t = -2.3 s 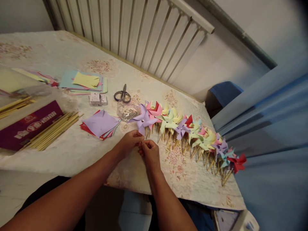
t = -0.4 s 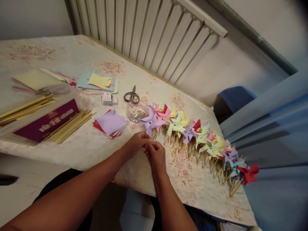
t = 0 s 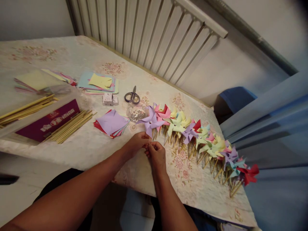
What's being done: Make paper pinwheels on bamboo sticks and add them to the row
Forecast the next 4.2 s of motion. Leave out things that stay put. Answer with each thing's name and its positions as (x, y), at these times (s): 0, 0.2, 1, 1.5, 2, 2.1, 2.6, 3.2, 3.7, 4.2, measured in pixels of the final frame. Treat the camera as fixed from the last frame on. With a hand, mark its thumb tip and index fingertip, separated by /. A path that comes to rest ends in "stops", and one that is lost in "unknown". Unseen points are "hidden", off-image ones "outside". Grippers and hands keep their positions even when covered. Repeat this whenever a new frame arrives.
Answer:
right hand: (148, 144)/(148, 147) (148, 144)/(148, 147) (148, 144)/(148, 147) (147, 143)/(147, 146) (148, 143)/(148, 146) (148, 143)/(148, 146) (148, 143)/(148, 146) (148, 143)/(148, 146) (148, 143)/(148, 146) (166, 140)/(165, 140)

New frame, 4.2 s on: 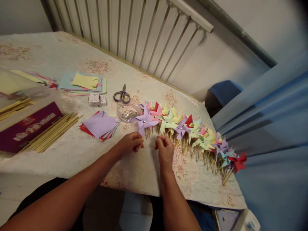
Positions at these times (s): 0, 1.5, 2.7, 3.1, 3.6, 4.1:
purple paper pinwheel on a bamboo stick: (144, 121) (155, 125) (153, 124) stops
left hand: (145, 140)/(142, 143) (148, 146)/(147, 144) (150, 146)/(146, 145) stops
right hand: (158, 138)/(157, 138) (164, 141)/(160, 134) (155, 142)/(150, 137) (154, 143)/(150, 137) stops

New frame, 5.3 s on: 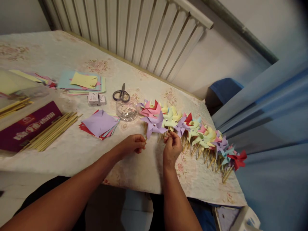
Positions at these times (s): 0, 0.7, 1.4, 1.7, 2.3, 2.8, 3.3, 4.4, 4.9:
right hand: (171, 136)/(169, 132) (170, 136)/(170, 131) (170, 137)/(169, 131) (169, 137)/(168, 131) (168, 138)/(164, 133) (163, 139)/(159, 133) (158, 140)/(154, 134) (156, 141)/(152, 136) (154, 141)/(150, 136)

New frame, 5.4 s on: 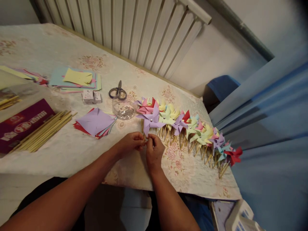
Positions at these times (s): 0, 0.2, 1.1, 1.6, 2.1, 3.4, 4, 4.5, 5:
purple paper pinwheel on a bamboo stick: (151, 121) (151, 120) (148, 117) (149, 120) (152, 120) (187, 149) (180, 148) (180, 148) (182, 147)
left hand: (147, 143)/(143, 142) (147, 143)/(143, 141) (146, 140)/(141, 140) (146, 143)/(142, 142) (145, 142)/(141, 142) (129, 150)/(129, 140) (127, 150)/(126, 144) stops
right hand: (151, 138)/(147, 136) (150, 138)/(146, 137) (145, 138)/(142, 137) (142, 139)/(142, 138) (146, 138)/(146, 140) (187, 166)/(184, 167) stops

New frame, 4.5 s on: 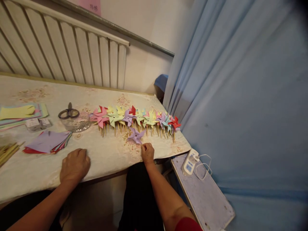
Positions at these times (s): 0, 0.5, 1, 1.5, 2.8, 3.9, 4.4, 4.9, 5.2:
purple paper pinwheel on a bamboo stick: (136, 137) (137, 135) (138, 135) (138, 134) (138, 134) (141, 133) (147, 131) (153, 127) (155, 125)
right hand: (144, 146)/(142, 148) (145, 146)/(142, 147) (145, 146)/(142, 147) (145, 146)/(143, 147) (145, 146)/(143, 147) (147, 145)/(144, 146) (152, 142)/(149, 143) (154, 139)/(152, 140) (155, 137)/(153, 138)

